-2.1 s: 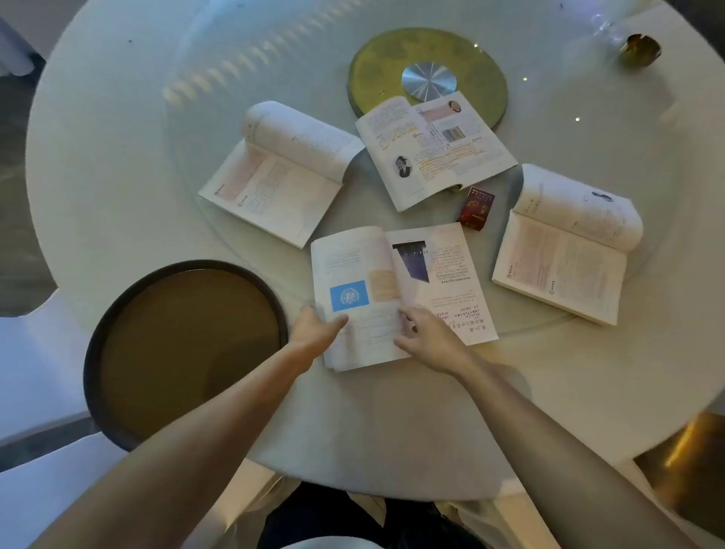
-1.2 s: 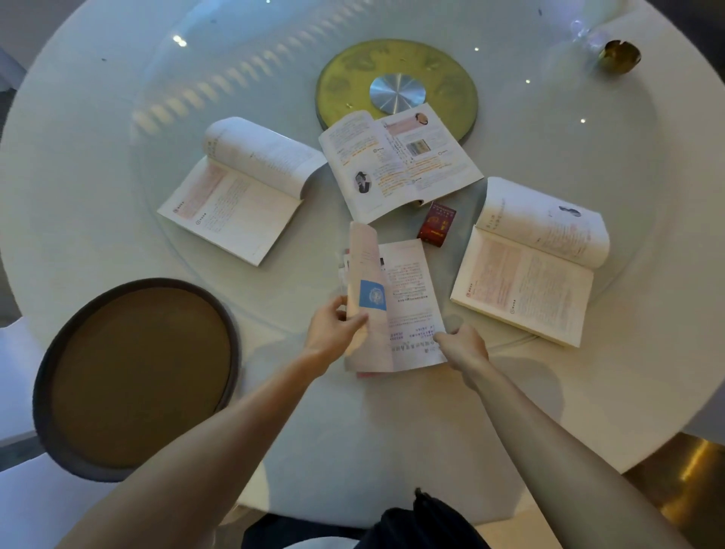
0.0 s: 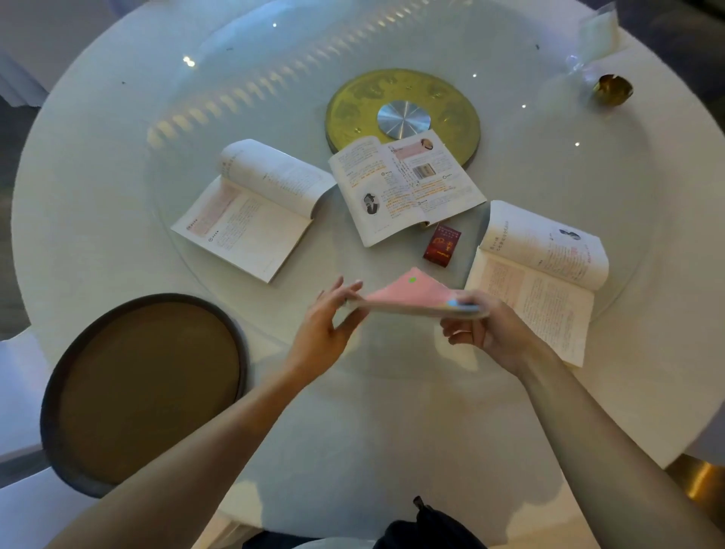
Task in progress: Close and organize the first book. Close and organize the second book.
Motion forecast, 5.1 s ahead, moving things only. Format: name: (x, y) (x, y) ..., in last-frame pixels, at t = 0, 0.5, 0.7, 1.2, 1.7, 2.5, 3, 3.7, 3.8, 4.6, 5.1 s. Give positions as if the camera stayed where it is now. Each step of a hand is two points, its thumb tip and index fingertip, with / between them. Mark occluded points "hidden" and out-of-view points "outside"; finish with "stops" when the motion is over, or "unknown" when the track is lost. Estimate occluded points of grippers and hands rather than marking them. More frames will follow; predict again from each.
world history textbook with ship cover: (415, 297) (378, 322) (376, 331) (376, 332) (371, 326) stops
Chinese history textbook with yellow cover: (542, 277) (542, 277) (542, 277) (542, 277) (542, 277) (535, 284) (523, 315) (521, 299) (518, 298) (514, 327) (479, 333)
left hand: (360, 308)/(361, 294) (361, 279)/(371, 275) (353, 287)/(358, 287) (340, 308)/(343, 299) (385, 298)/(383, 288) (480, 305)/(474, 308) (461, 332)/(447, 323) (484, 284)/(478, 292) (486, 299)/(481, 305) (486, 317)/(479, 307) (446, 305)/(442, 293)
right hand: (459, 291)/(435, 300) (414, 312)/(399, 319) (412, 329)/(400, 333) (414, 338)/(412, 344) (467, 329)/(466, 325) (586, 352)/(582, 352) (589, 385)/(585, 374) (592, 295)/(575, 305) (585, 303)/(572, 313) (565, 347)/(569, 357) (519, 353)/(510, 363)

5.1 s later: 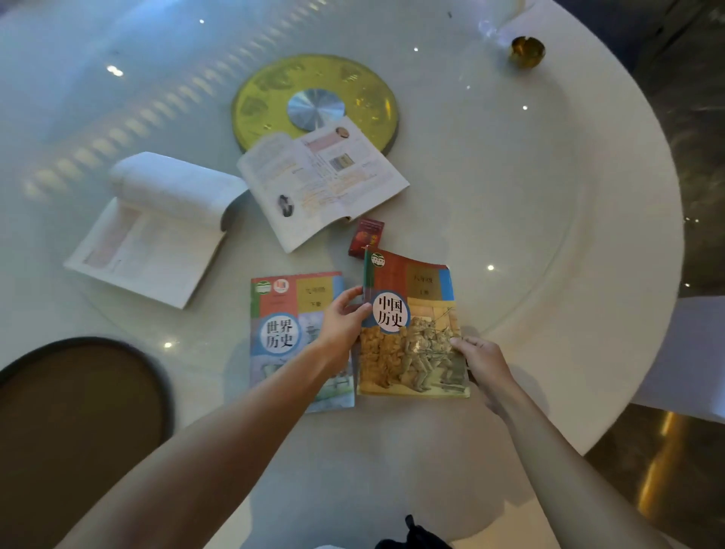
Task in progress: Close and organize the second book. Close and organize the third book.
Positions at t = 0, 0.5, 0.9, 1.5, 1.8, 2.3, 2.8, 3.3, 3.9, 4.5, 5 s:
Chinese history textbook with yellow cover: (412, 326) (313, 336) (307, 337) (303, 338) (303, 341) (305, 351) stops
world history book with beige cover: (156, 226) (156, 226) (156, 226) (156, 226) (156, 226) (156, 226) (165, 231) (178, 230) (177, 238) (173, 304) (168, 280)
left hand: (369, 305)/(366, 292) (268, 330)/(266, 322) (260, 343)/(258, 325) (257, 347)/(261, 331) (259, 363)/(264, 341) (213, 329)/(207, 324) (129, 280)/(131, 290) (131, 274)/(136, 279) (106, 282)/(108, 278) (125, 324)/(139, 321) (108, 283)/(104, 282)
right hand: (452, 342)/(445, 353) (357, 346)/(356, 344) (352, 347)/(356, 350) (343, 348)/(349, 346) (346, 348)/(344, 347) (300, 301)/(310, 279) (208, 245)/(232, 230) (207, 219)/(213, 217) (189, 233)/(188, 232) (217, 327)/(205, 311) (213, 299)/(210, 285)

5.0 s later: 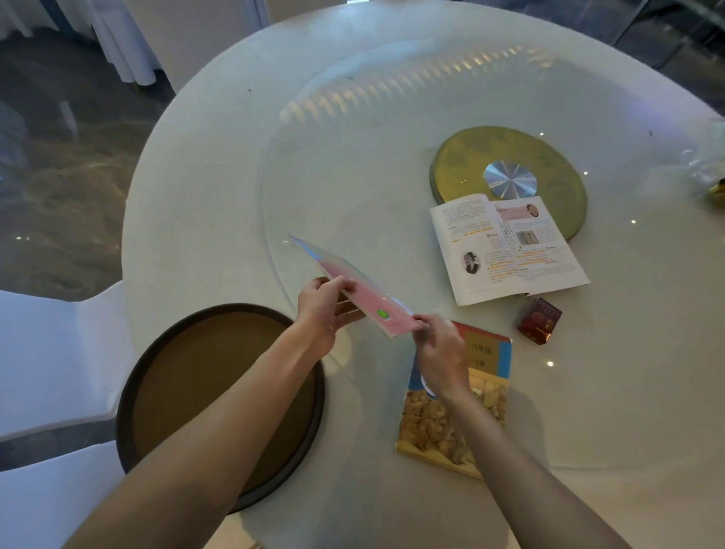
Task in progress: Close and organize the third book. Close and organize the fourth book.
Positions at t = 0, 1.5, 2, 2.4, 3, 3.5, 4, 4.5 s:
world history book with beige cover: (360, 290) (441, 365) (470, 364) (456, 371) (446, 390) (441, 391) (429, 414) (429, 414)
left hand: (354, 286)/(349, 283) (489, 346)/(476, 349) (525, 346)/(541, 336) (433, 375)/(412, 363) (419, 391)/(400, 373) (433, 395)/(418, 399) (459, 293)/(442, 295) (478, 259)/(466, 265)
right hand: (414, 329)/(413, 315) (520, 392)/(537, 350) (543, 390)/(523, 374) (505, 435)/(496, 424) (500, 427)/(511, 438) (502, 407)/(501, 424) (527, 316)/(530, 308) (573, 269)/(591, 266)

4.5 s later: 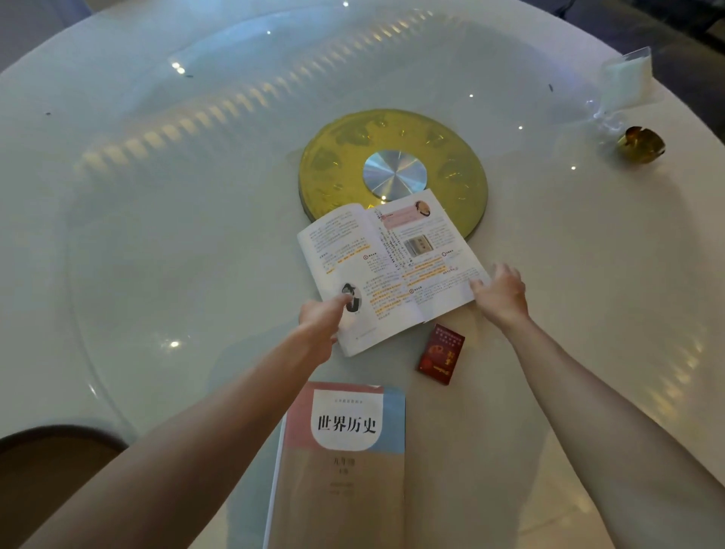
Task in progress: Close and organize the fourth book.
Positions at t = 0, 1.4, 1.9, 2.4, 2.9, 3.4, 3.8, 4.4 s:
Chinese history textbook with horse chariot cover: (393, 272) (360, 316) (354, 410) (345, 473) (342, 492) (339, 486) (342, 485) (350, 484)
left hand: (350, 296)/(341, 303) (326, 337)/(297, 318) (304, 438)/(295, 416) (295, 509)/(288, 490) (279, 532)/(284, 505) (278, 518)/(289, 507) (280, 500)/(288, 503) (310, 495)/(295, 499)
right hand: (473, 279)/(495, 269) (397, 375)/(381, 339) (406, 435)/(391, 429) (395, 506)/(392, 504) (387, 528)/(398, 540) (398, 493)/(398, 502) (402, 493)/(401, 525) (400, 502)/(396, 493)

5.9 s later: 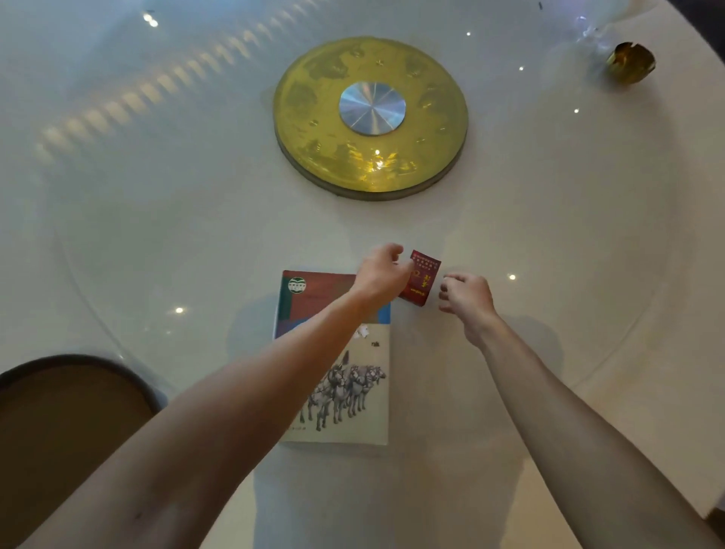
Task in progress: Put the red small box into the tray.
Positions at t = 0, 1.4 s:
small red box: (419, 277) (147, 337)
left hand: (410, 260)/(398, 247) (114, 348)/(118, 342)
right hand: (449, 289)/(443, 296) (169, 322)/(190, 313)

